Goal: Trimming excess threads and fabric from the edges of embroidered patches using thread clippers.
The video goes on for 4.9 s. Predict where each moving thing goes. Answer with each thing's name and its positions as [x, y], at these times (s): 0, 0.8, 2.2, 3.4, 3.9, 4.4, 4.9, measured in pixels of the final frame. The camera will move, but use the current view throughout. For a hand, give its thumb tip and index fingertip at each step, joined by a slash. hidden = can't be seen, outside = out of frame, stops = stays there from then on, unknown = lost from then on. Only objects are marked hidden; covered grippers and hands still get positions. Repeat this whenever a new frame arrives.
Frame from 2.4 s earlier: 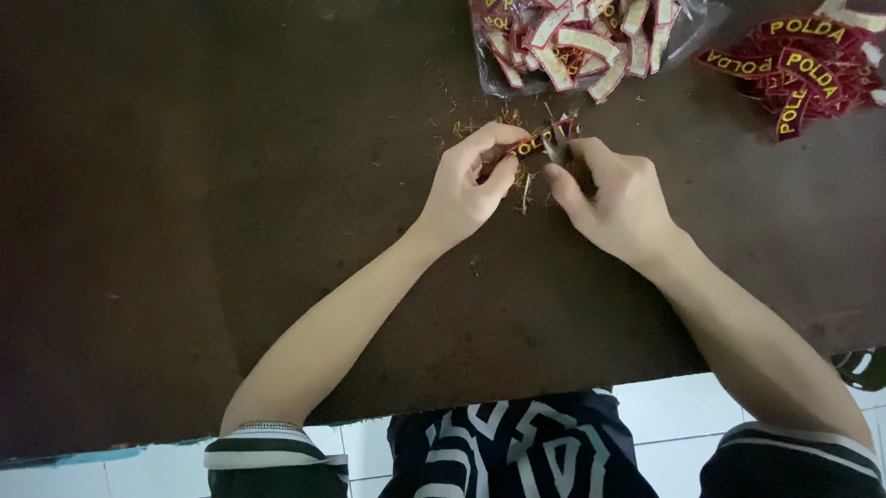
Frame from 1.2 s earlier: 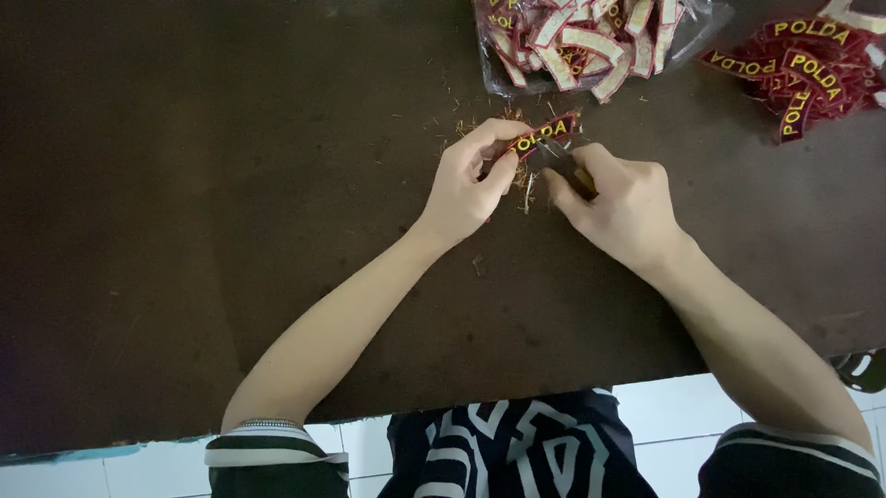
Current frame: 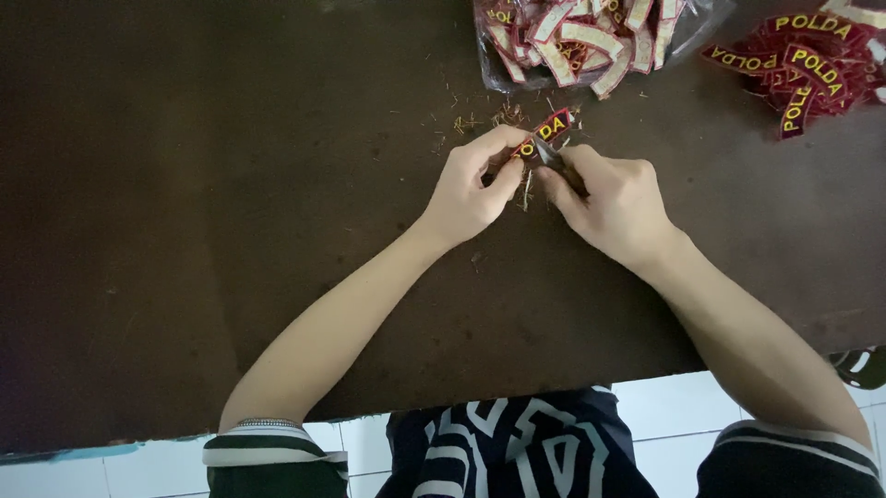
red POLDA embroidered patch: [534, 141] [535, 131] [532, 151] [528, 149] [525, 154] [515, 142] [517, 147]
thread clippers with yellow handle: [563, 169] [562, 167] [564, 179] [586, 164] [597, 159] [566, 155] [567, 159]
left hand: [518, 159]/[540, 148] [516, 147]/[537, 145] [515, 151]/[545, 148] [532, 165]/[547, 166] [526, 159]/[540, 156] [515, 146]/[530, 146] [520, 150]/[532, 149]
right hand: [547, 173]/[566, 173] [554, 172]/[574, 167] [577, 134]/[541, 152] [556, 154]/[553, 150] [579, 154]/[573, 154] [547, 166]/[570, 144] [542, 173]/[571, 159]

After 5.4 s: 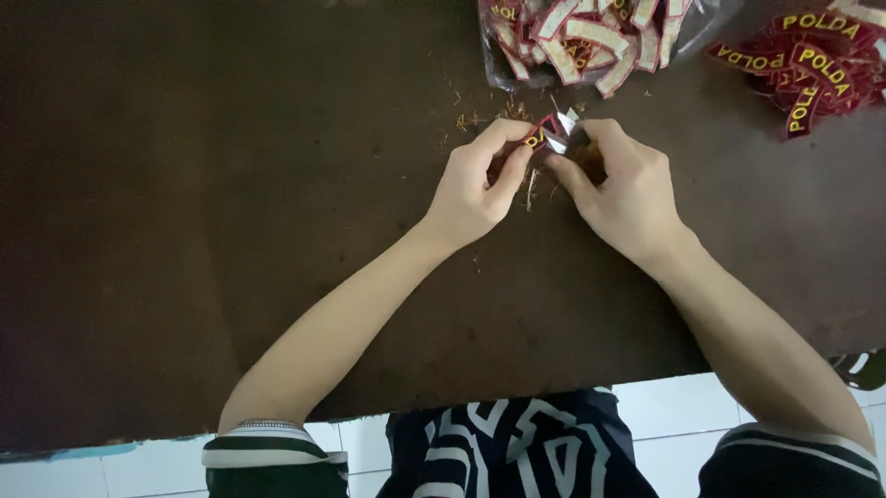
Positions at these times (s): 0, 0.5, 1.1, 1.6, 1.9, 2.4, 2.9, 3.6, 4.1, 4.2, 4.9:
red POLDA embroidered patch: [522, 144] [520, 144] [524, 160] [526, 162] [519, 143] [516, 138] [517, 139] [518, 141] [516, 141] [518, 143] [522, 145]
thread clippers with yellow handle: [577, 149] [580, 142] [589, 162] [591, 172] [609, 154] [563, 169] [567, 167] [560, 171] [570, 167] [569, 167] [560, 168]
left hand: [524, 146]/[540, 145] [522, 146]/[538, 138] [535, 161]/[548, 154] [532, 166]/[548, 158] [516, 150]/[529, 143] [515, 142]/[528, 140] [515, 144]/[526, 141] [520, 145]/[535, 149] stops
right hand: [555, 155]/[575, 137] [567, 150]/[584, 118] [567, 154]/[562, 141] [576, 163]/[568, 157] [586, 148]/[576, 154] [549, 178]/[570, 159] [549, 178]/[573, 164] [548, 178]/[557, 174] [558, 169]/[572, 166] [555, 171]/[572, 164] [547, 177]/[567, 163]

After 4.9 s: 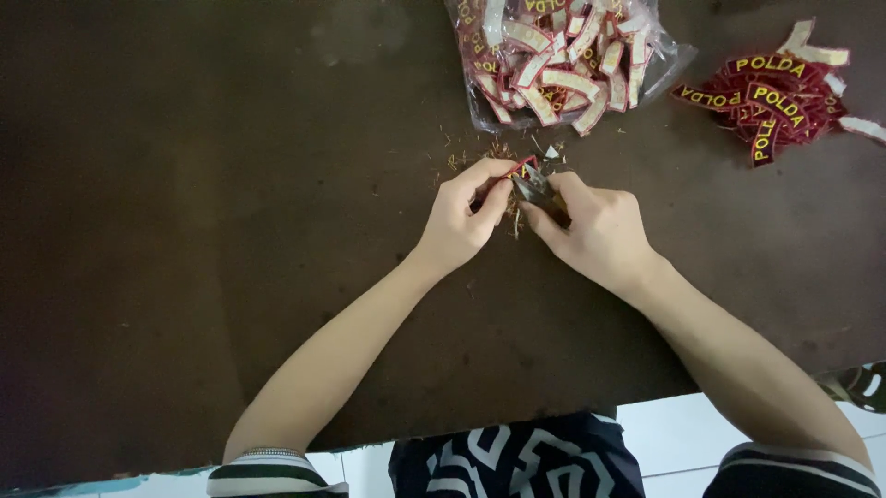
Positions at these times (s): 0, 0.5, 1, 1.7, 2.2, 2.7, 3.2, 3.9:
red POLDA embroidered patch: [507, 178] [507, 177] [511, 182] [506, 179] [526, 172] [529, 169] [530, 171] [517, 188]
thread clippers with yellow handle: [545, 198] [549, 195] [575, 171] [558, 189] [598, 166] [598, 162] [595, 197] [577, 190]
left hand: [508, 180]/[524, 175] [507, 181]/[524, 174] [513, 184]/[522, 183] [501, 177]/[515, 179] [498, 172]/[511, 173] [505, 174]/[512, 174] [501, 172]/[510, 188] [519, 188]/[525, 196]
right hand: [534, 206]/[552, 193] [542, 200]/[555, 194] [546, 183]/[549, 166] [541, 194]/[551, 176] [566, 164]/[558, 166] [565, 161]/[555, 170] [558, 186]/[565, 170] [546, 192]/[544, 189]

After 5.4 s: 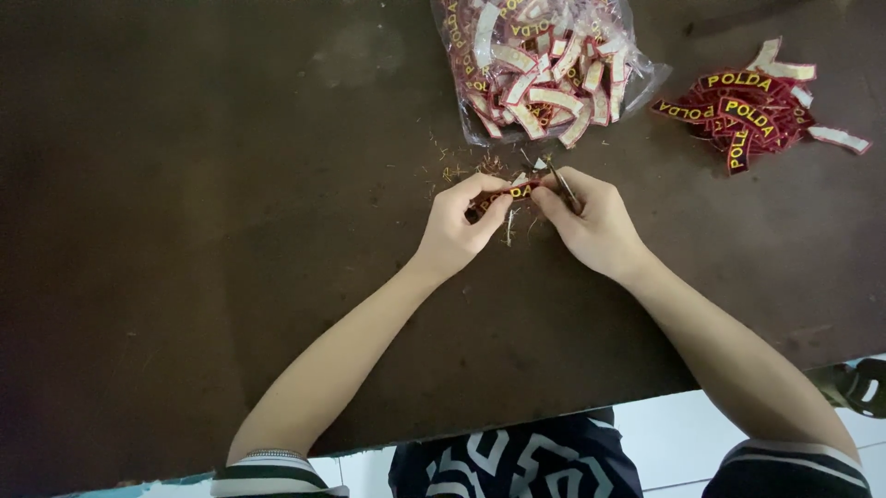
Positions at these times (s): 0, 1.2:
thread clippers with yellow handle: [565, 190] [549, 204]
right hand: [543, 193]/[534, 195] [533, 208]/[542, 197]

